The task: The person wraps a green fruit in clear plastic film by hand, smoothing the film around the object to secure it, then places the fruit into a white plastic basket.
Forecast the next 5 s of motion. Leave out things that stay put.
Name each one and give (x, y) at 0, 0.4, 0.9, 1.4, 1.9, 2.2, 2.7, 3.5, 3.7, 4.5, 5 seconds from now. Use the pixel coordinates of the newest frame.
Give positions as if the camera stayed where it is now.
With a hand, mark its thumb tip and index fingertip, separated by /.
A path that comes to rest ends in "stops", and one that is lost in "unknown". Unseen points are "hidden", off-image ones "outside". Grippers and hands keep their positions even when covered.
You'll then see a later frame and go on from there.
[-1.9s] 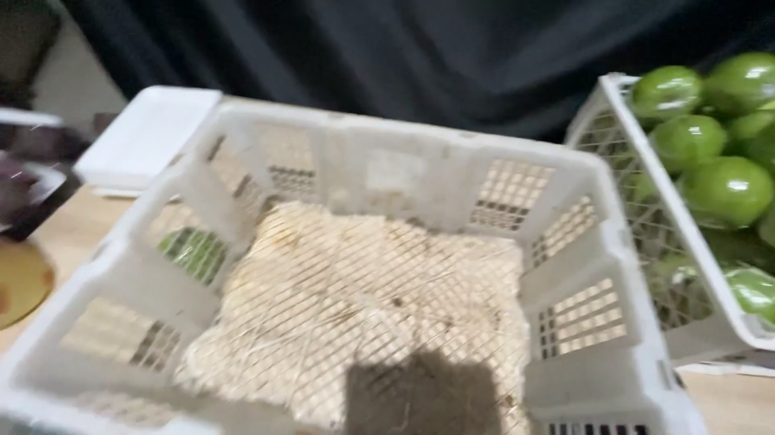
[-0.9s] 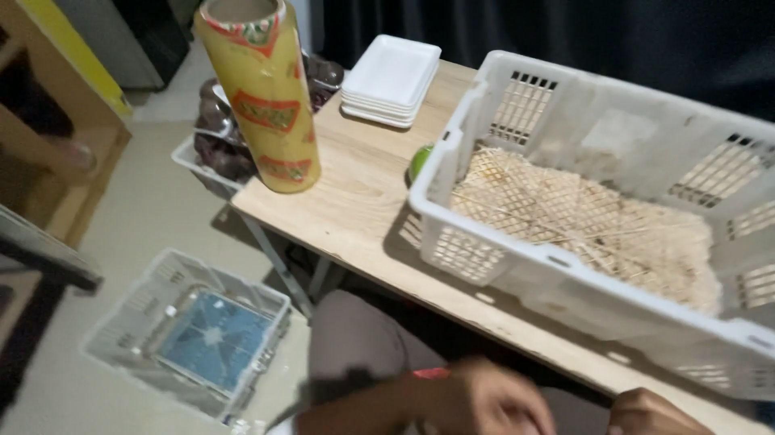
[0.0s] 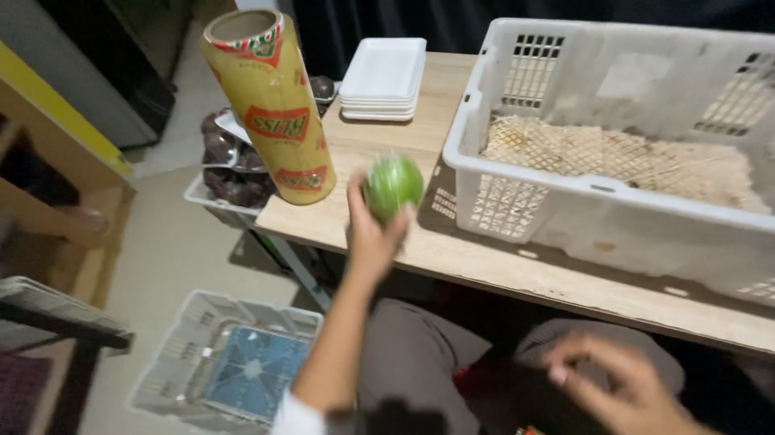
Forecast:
green fruit wrapped in clear film: (394, 187) (491, 328) (537, 355) (584, 434) outside outside outside outside outside outside outside
left hand: (409, 211)/(366, 174) (499, 370)/(479, 301) (517, 367)/(515, 331) (548, 412)/(557, 395) outside/(601, 416) outside outside outside outside outside outside
right hand: (556, 375)/(547, 364) (483, 371)/(496, 293) (550, 422)/(611, 301) outside outside outside outside outside outside outside outside

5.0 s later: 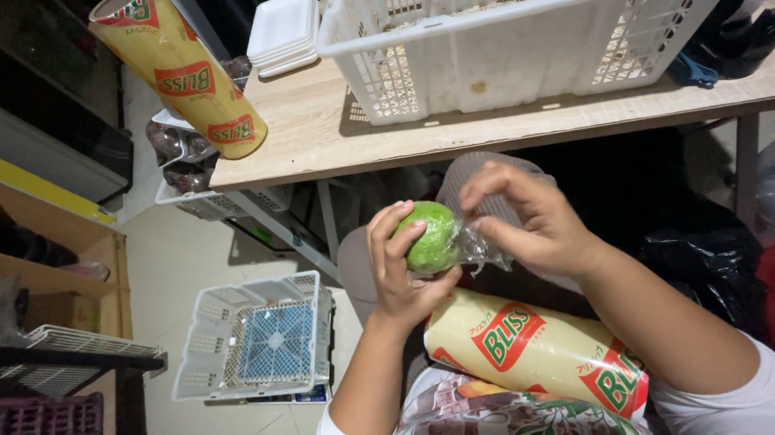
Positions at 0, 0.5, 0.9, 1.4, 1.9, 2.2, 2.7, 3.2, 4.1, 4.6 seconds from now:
green fruit wrapped in clear film: (430, 237) (421, 232) (414, 232) (431, 238) (467, 258) (478, 285) (435, 238) (452, 243) (462, 219) (455, 238)
left hand: (456, 254)/(424, 226) (441, 249)/(409, 215) (444, 255)/(394, 204) (457, 265)/(417, 204) (464, 278)/(453, 217) (479, 273)/(486, 247) (383, 213)/(424, 203) (416, 239)/(422, 204) (442, 244)/(432, 238) (417, 237)/(409, 246)
right hand: (474, 221)/(464, 206) (468, 232)/(464, 177) (506, 189)/(515, 162) (457, 252)/(450, 204) (452, 235)/(459, 238) (449, 265)/(455, 270) (467, 222)/(438, 184) (463, 288)/(439, 198) (491, 176)/(440, 214) (465, 197)/(429, 238)

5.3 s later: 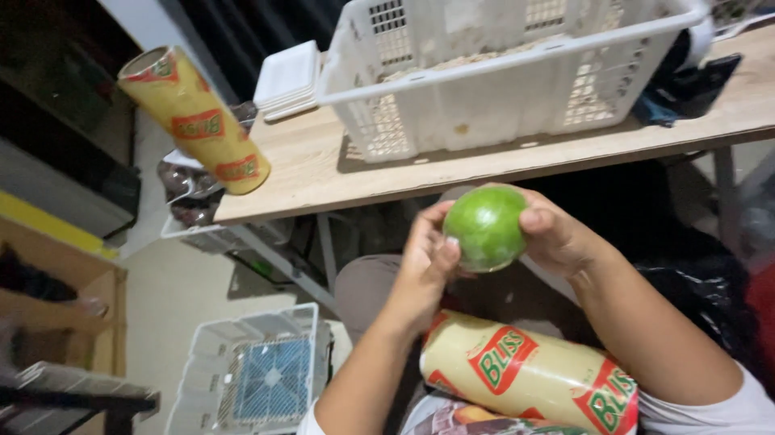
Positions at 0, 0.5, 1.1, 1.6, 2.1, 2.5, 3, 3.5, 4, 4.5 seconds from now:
green fruit wrapped in clear film: (487, 227) (492, 260) (491, 272) (493, 272) (492, 272) (489, 274) (496, 264) (484, 258) (488, 262) (495, 271)
left hand: (455, 242)/(453, 205) (461, 251)/(520, 254) (457, 260)/(520, 266) (459, 258)/(524, 265) (458, 259)/(521, 263) (456, 260)/(518, 264) (484, 267)/(483, 258) (487, 266)/(464, 239) (499, 270)/(463, 240) (507, 293)/(466, 250)
right hand: (519, 221)/(471, 199) (757, 21)/(769, 24) (718, 50)/(729, 52) (745, 67)/(748, 60) (721, 75)/(719, 85) (714, 101)/(731, 112) (538, 276)/(528, 217) (507, 274)/(514, 245) (510, 279)/(515, 247) (538, 271)/(499, 271)

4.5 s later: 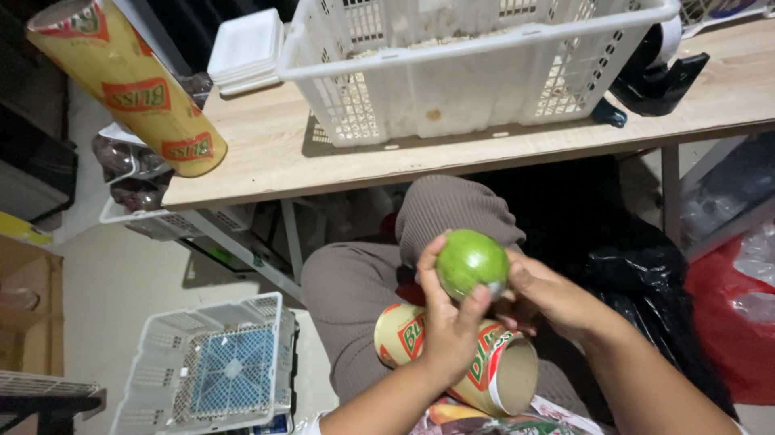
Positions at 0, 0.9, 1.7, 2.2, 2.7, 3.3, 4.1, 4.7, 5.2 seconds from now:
green fruit wrapped in clear film: (471, 266) (464, 271) (449, 264) (457, 267) (488, 275) (527, 319) (505, 251) (511, 249) (487, 246)
left hand: (484, 291)/(443, 245) (430, 258)/(447, 240) (420, 261)/(423, 241) (422, 267)/(434, 242) (451, 261)/(468, 241) (520, 284)/(530, 292) (472, 231)/(466, 226) (465, 230)/(488, 241) (450, 232)/(516, 237)
right hand: (514, 268)/(473, 264) (499, 256)/(496, 255) (526, 251)/(549, 227) (516, 256)/(548, 242) (499, 258)/(498, 263) (500, 265)/(501, 271) (473, 290)/(529, 240) (479, 282)/(526, 256) (715, 46)/(721, 51)

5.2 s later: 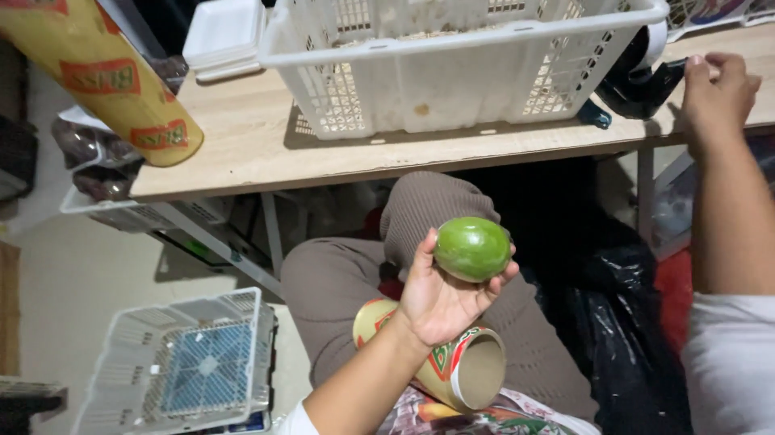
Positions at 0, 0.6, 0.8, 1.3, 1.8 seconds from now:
green fruit wrapped in clear film: (472, 249) (469, 262) (468, 263) (467, 258) (455, 261)
left hand: (436, 234)/(501, 240) (432, 243)/(496, 252) (432, 243)/(497, 251) (432, 239)/(497, 250) (415, 246)/(489, 256)
right hand: (693, 58)/(697, 63) (675, 45)/(678, 55) (689, 61)/(692, 56) (666, 76)/(676, 84) (664, 101)/(674, 109)

